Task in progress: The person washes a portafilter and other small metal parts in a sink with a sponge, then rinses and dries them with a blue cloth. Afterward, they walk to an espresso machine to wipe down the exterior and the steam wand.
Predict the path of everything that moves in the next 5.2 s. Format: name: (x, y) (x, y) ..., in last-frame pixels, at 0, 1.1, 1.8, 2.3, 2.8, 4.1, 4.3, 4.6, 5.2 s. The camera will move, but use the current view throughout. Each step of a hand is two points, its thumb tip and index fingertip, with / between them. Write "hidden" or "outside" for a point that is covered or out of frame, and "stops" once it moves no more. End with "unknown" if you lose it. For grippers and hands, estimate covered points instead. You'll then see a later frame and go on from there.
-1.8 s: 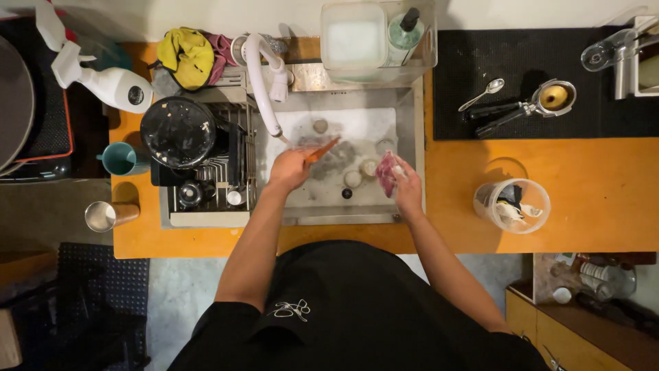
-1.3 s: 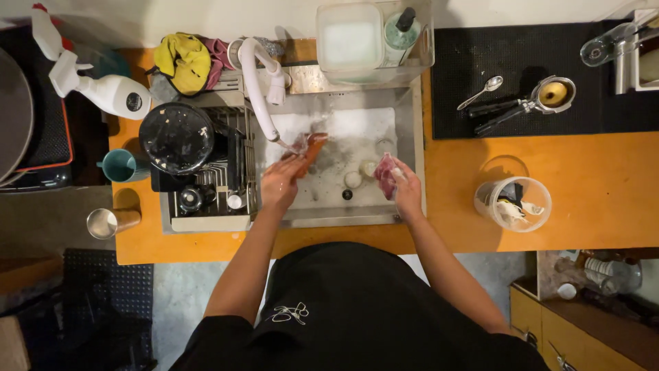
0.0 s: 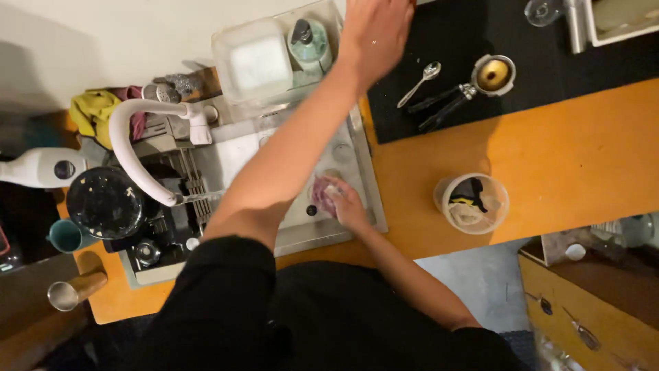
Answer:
pink sponge: (324, 194) (331, 187) (289, 192) (296, 198) (273, 194) (286, 205) stops
small green and cream cup: hidden (267, 179) (273, 188) (276, 187) (272, 193) (254, 185) (250, 184) (250, 187) (262, 190)
left hand: (398, 30)/(400, 16) (285, 185)/(263, 172) (271, 174)/(281, 195) (278, 181)/(277, 181) (264, 183)/(274, 185) (261, 186)/(257, 175) (261, 188)/(254, 173) (236, 178)/(249, 174) (268, 192)/(267, 181)
right hand: (330, 189)/(322, 178) (337, 185)/(330, 172) (297, 200)/(290, 183) (297, 194)/(288, 194) (280, 204)/(274, 195) (301, 215)/(285, 198) stops

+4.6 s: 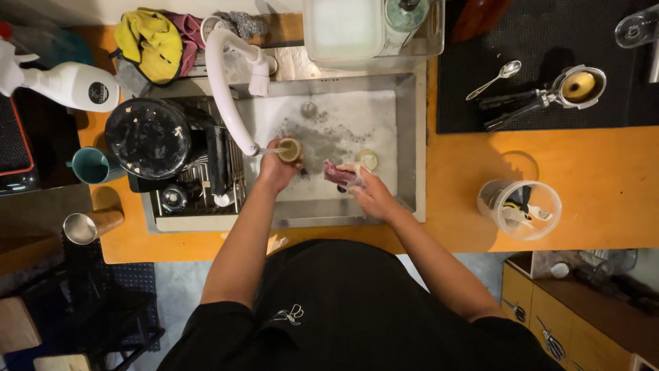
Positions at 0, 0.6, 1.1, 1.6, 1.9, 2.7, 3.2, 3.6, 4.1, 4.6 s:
pink sponge: (341, 174) (340, 176) (350, 189) (373, 197) (364, 191) (351, 188) (355, 186) (355, 186) (357, 180) (366, 170)
small green and cream cup: (289, 150) (299, 157) (433, 105) (451, 80) stops
green and cream ceramic bottle: (367, 160) (367, 160) (367, 160) (367, 160) (362, 161) (291, 153) (301, 176) (291, 176) (292, 176) (289, 170)
left hand: (279, 138)/(292, 137) (308, 160)/(308, 148) (428, 119)/(445, 105) (367, 160)/(385, 138) (365, 172)/(371, 151) (306, 151)/(300, 144) (309, 162)/(310, 168) (299, 163)/(306, 174) (300, 161)/(308, 176) (302, 165)/(298, 161)
right hand: (352, 188)/(340, 167) (355, 190)/(339, 169) (357, 198)/(355, 184) (380, 204)/(367, 201) (375, 198)/(361, 197) (370, 195)/(349, 191) (372, 196)/(351, 191) (373, 194)/(353, 187) (373, 190)/(356, 176) (372, 182)/(371, 165)

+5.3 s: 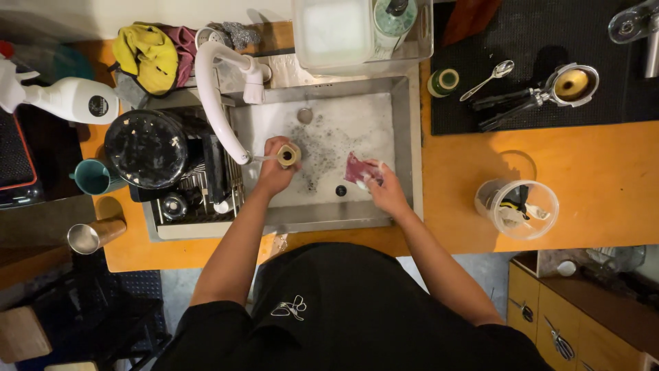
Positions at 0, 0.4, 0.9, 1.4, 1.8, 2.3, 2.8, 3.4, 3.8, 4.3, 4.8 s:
pink sponge: (360, 170) (359, 175) (359, 175) (362, 193) (370, 197) (380, 184) (370, 190) (361, 175) (329, 153) (327, 162) (342, 176)
green and cream ceramic bottle: (287, 157) (291, 155) (289, 160) (326, 166) (471, 61) (483, 43) stops
metal filter basket: (305, 115) (305, 115) (305, 115) (305, 115) (305, 115) (305, 115) (305, 115) (292, 154) (304, 160) (320, 168) (338, 177)
left hand: (298, 165)/(293, 147) (288, 153)/(284, 143) (286, 147)/(295, 150) (335, 182)/(326, 153) (473, 84)/(483, 38) (480, 85)/(495, 24) (324, 135)/(305, 120) (300, 158)/(291, 146) (319, 152)/(327, 149) (320, 149)/(338, 146) (320, 154)/(338, 157)
right hand: (368, 179)/(364, 163) (366, 182)/(362, 167) (366, 181)/(362, 167) (373, 197)/(365, 186) (381, 203)/(374, 193) (386, 193)/(383, 178) (379, 197)/(376, 184) (367, 185)/(368, 171) (322, 169)/(325, 145) (330, 164)/(328, 150) (340, 166)/(338, 160)

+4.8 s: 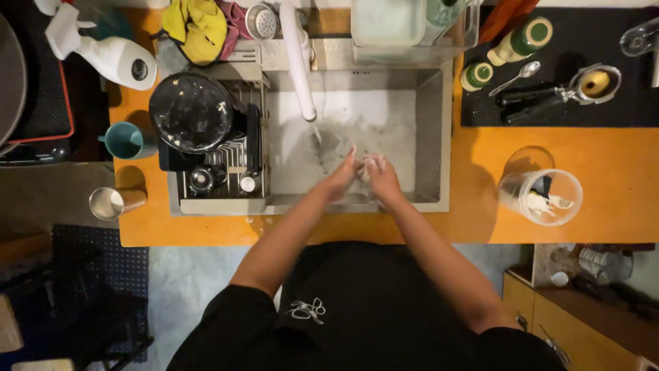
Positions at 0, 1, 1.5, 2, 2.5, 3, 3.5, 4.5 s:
pink sponge: (369, 168) (397, 189) (401, 191) (401, 189) (400, 190) (399, 189) (374, 178) (359, 163)
metal filter basket: (364, 170) (394, 171) (398, 170) (396, 166) (396, 167) (399, 167) (373, 166) hidden
left hand: (346, 148)/(360, 154) (312, 180)/(301, 168) (333, 140)/(319, 128) (380, 166)/(382, 150) (389, 158)/(400, 150) (389, 154)/(392, 130) (371, 167)/(367, 144) (344, 143)/(354, 152)
right hand: (368, 157)/(365, 153) (406, 162)/(399, 159) (411, 164)/(403, 160) (410, 162)/(403, 157) (410, 163)/(403, 157) (412, 163)/(406, 156) (381, 157)/(378, 149) (355, 162)/(351, 169)

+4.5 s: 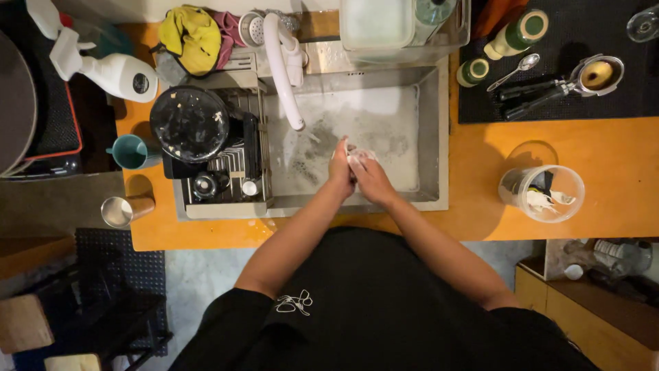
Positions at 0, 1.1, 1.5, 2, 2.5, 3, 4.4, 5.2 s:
pink sponge: (358, 160) (358, 158) (369, 153) (397, 161) (404, 167) (405, 167) (397, 176) (404, 172)
metal filter basket: hidden hidden (324, 136) (327, 117) (313, 136) (317, 137) hidden (471, 109)
left hand: (345, 140)/(355, 148) (349, 131)/(350, 131) (318, 116)/(323, 123) (315, 105)/(320, 109) (321, 133)/(321, 136) (311, 123)/(315, 121) (330, 166)/(321, 154) (382, 145)/(382, 135)
right hand: (354, 158)/(351, 166) (355, 147)/(350, 163) (370, 145)/(360, 150) (388, 171)/(395, 155) (396, 175)/(399, 159) (399, 174)/(402, 159) (393, 180)/(396, 172) (396, 178)/(399, 173)

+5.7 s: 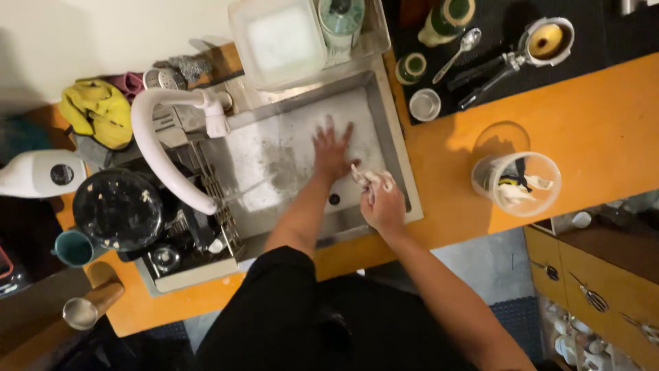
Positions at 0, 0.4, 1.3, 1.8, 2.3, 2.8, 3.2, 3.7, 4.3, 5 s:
pink sponge: (371, 181) (372, 177) (362, 177) (319, 162) (322, 168) (330, 177) (334, 170) (322, 165) (356, 179) (354, 179)
metal filter basket: hidden hidden (272, 167) (288, 169) (304, 170) (318, 172) (321, 172) (320, 164) (273, 163) (262, 175)
left hand: (353, 153)/(343, 119) (347, 162)/(354, 150) (258, 155)/(276, 148) (300, 162)/(315, 155) (284, 155)/(312, 149) (296, 159)/(318, 154) (318, 156)/(321, 156) (317, 161)/(322, 155) (257, 147)/(265, 152) (247, 163)/(258, 166)
right hand: (365, 189)/(366, 172) (366, 186)/(369, 171) (352, 185)/(355, 169) (314, 175)/(305, 163) (316, 177)/(309, 162) (329, 178)/(324, 167) (328, 180)/(323, 169) (315, 174)/(317, 149) (353, 164)/(352, 164) (357, 170)/(358, 166)

